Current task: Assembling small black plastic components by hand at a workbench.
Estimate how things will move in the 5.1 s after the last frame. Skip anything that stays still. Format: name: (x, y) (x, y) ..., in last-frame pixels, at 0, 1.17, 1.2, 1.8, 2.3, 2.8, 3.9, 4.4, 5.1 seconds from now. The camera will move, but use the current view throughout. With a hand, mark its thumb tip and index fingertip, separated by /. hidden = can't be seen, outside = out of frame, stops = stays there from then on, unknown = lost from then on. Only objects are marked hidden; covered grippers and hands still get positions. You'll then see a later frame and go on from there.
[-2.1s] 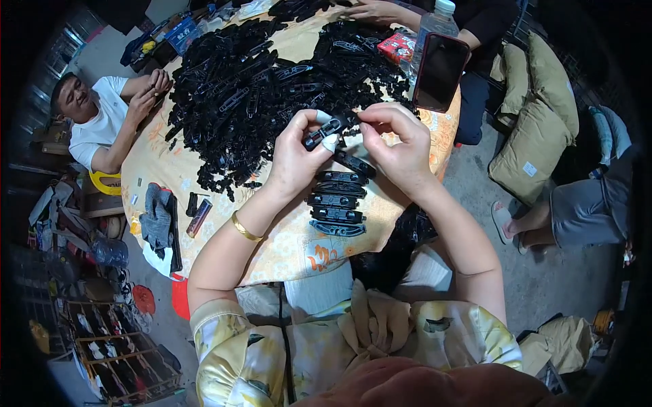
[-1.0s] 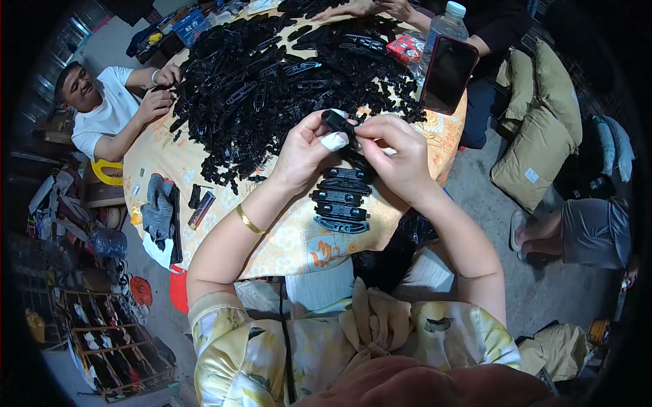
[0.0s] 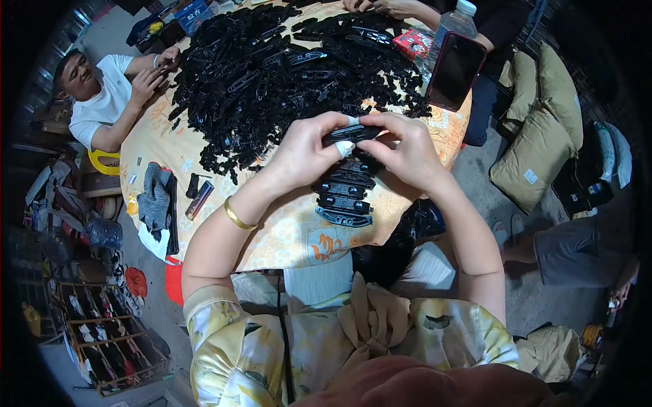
black oblong plastic part: (351, 134) (359, 178) stops
black oblong plastic part: hidden (285, 63) (285, 65) (343, 117) (352, 117) (347, 131) (357, 139) (367, 166) (367, 166)
left hand: (348, 145)/(351, 126) (286, 73)/(270, 56) (285, 74)/(272, 57) (344, 124)/(343, 105) (346, 128)/(345, 104) (338, 111)/(354, 113) (352, 151)/(354, 129) (322, 95)/(325, 81) (298, 82)/(298, 67)
right hand: (364, 144)/(363, 122) (372, 122)/(376, 113) (372, 122)/(377, 112) (363, 127)/(366, 124) (375, 131)/(374, 124) (379, 133)/(373, 122) (366, 145)/(368, 128) (368, 120)/(370, 113) (377, 118)/(379, 112)

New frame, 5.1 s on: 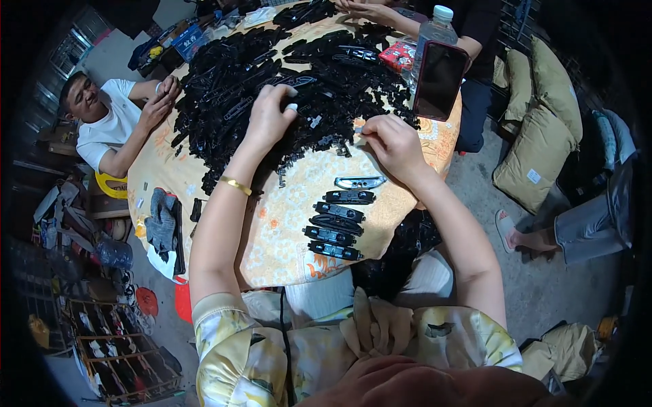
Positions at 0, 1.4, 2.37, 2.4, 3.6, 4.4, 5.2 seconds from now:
black oblong plastic part: hidden (356, 151) (340, 184) stops
black oblong plastic part: hidden hidden (324, 126) (326, 127) (334, 157) (351, 151) (349, 178)
left hand: (290, 106)/(289, 92) (336, 141)/(332, 116) (322, 133)/(320, 112) (329, 136)/(328, 115) (338, 137)/(350, 143) (343, 161)/(347, 143) (282, 101)/(276, 91)
right hand: (366, 136)/(367, 130) (355, 160)/(359, 149) (363, 130)/(366, 126) (363, 127)/(365, 122) (356, 163)/(352, 151) (358, 160)/(362, 145) (354, 137)/(357, 128)

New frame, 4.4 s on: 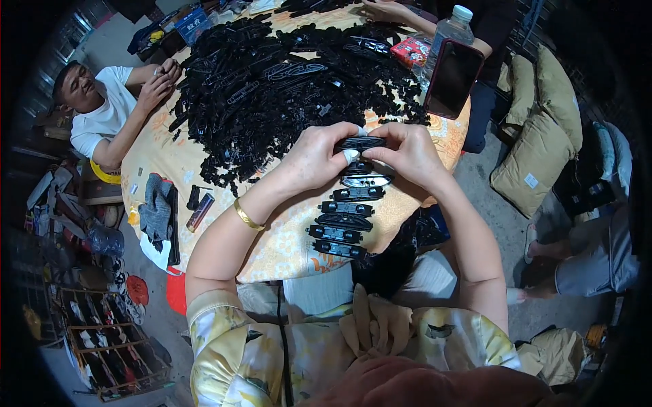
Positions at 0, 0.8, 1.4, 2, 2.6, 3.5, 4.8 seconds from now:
black oblong plastic part: (360, 143) (373, 178) stops
black oblong plastic part: hidden hidden (317, 111) (343, 127) (341, 125) (351, 137) (347, 161)
left hand: (351, 154)/(355, 135) (287, 89)/(281, 79) (310, 118)/(305, 100) (343, 139)/(345, 117) (343, 137)/(342, 115) (329, 143)/(332, 123) (322, 159)/(324, 158)
right hand: (366, 154)/(370, 138) (362, 130)/(366, 121) (362, 120)/(374, 115) (361, 138)/(359, 128) (364, 140)/(360, 130) (347, 151)/(351, 136) (341, 170)/(350, 165)

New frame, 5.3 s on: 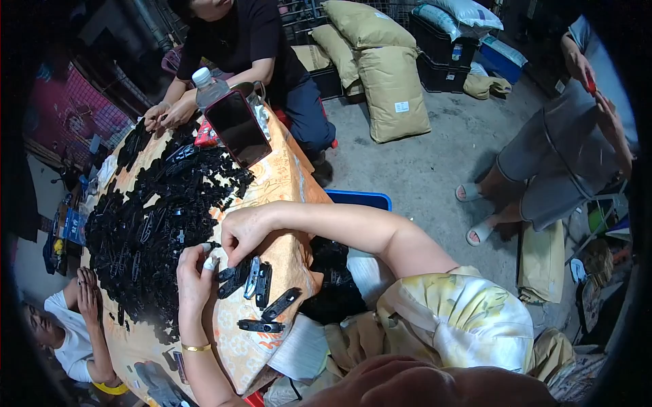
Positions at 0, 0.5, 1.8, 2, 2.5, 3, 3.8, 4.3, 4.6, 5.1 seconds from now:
black oblong plastic part: hidden hidden hidden hidden (152, 217) (186, 254) (185, 255) (198, 252) (218, 266) (228, 262)
left hand: (208, 261)/(204, 250) (206, 261)/(204, 250) (186, 270)/(174, 261) (172, 254)/(163, 249) (160, 226)/(149, 219) (202, 253)/(192, 241) (198, 252)/(190, 238) (202, 256)/(196, 244) (223, 267)/(215, 252) (205, 253)/(202, 247)
right hand: (232, 269)/(237, 259) (223, 249)/(222, 244) (209, 230)/(202, 223) (204, 222)/(200, 214) (204, 233)/(196, 223) (203, 242)/(195, 241) (208, 247)/(198, 248) (217, 251)/(208, 237) (233, 261)/(229, 251) (221, 224)/(220, 218)

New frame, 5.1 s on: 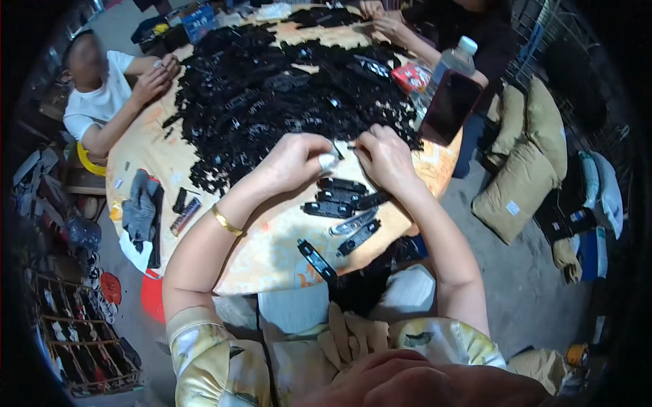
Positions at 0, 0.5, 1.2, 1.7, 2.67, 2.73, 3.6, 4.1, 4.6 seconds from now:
black oblong plastic part: hidden hidden (307, 112) (328, 139) (322, 176) (324, 179) (310, 183) stops
left hand: (325, 157)/(325, 151) (287, 85)/(287, 77) (314, 123)/(314, 105) (334, 150)/(337, 129) (317, 178)/(317, 162) (318, 190)/(318, 177) (291, 106)/(298, 97) (288, 98)/(295, 88) (271, 101)/(276, 88)
right hand: (358, 151)/(362, 147) (344, 158)/(346, 148) (352, 152)/(352, 147) (351, 151)/(348, 142) (336, 156)/(339, 144) (334, 157)/(336, 148) (339, 159)/(343, 156) stops

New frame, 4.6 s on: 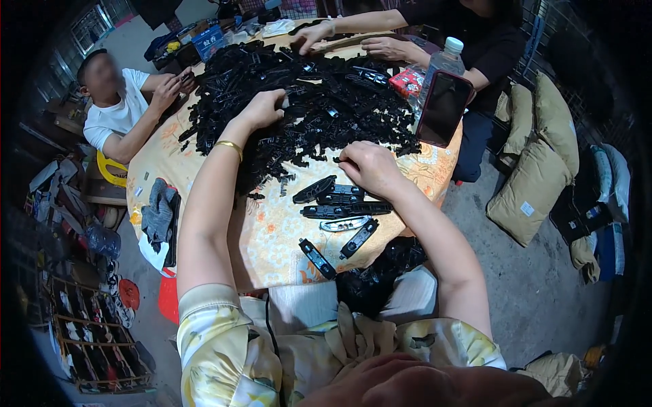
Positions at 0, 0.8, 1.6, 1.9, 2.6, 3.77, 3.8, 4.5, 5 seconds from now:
black oblong plastic part: hidden hidden hidden (263, 98) (326, 146) (311, 132) (310, 137) (332, 208) (332, 208)
left hand: (279, 114)/(283, 101) (291, 112)/(295, 103) (270, 90)/(270, 79) (256, 97)/(256, 84) (325, 154)/(324, 134) (318, 143)/(316, 129) (317, 150)/(314, 136) (326, 149)/(333, 142) (320, 112)/(328, 102)
right hand: (342, 164)/(346, 161) (340, 166)/(343, 160) (330, 163)/(336, 160) (334, 157)/(338, 155) (347, 152)/(346, 146) (368, 134)/(367, 133) (373, 135)/(374, 134) (360, 162)/(363, 156) (350, 163)/(355, 156)

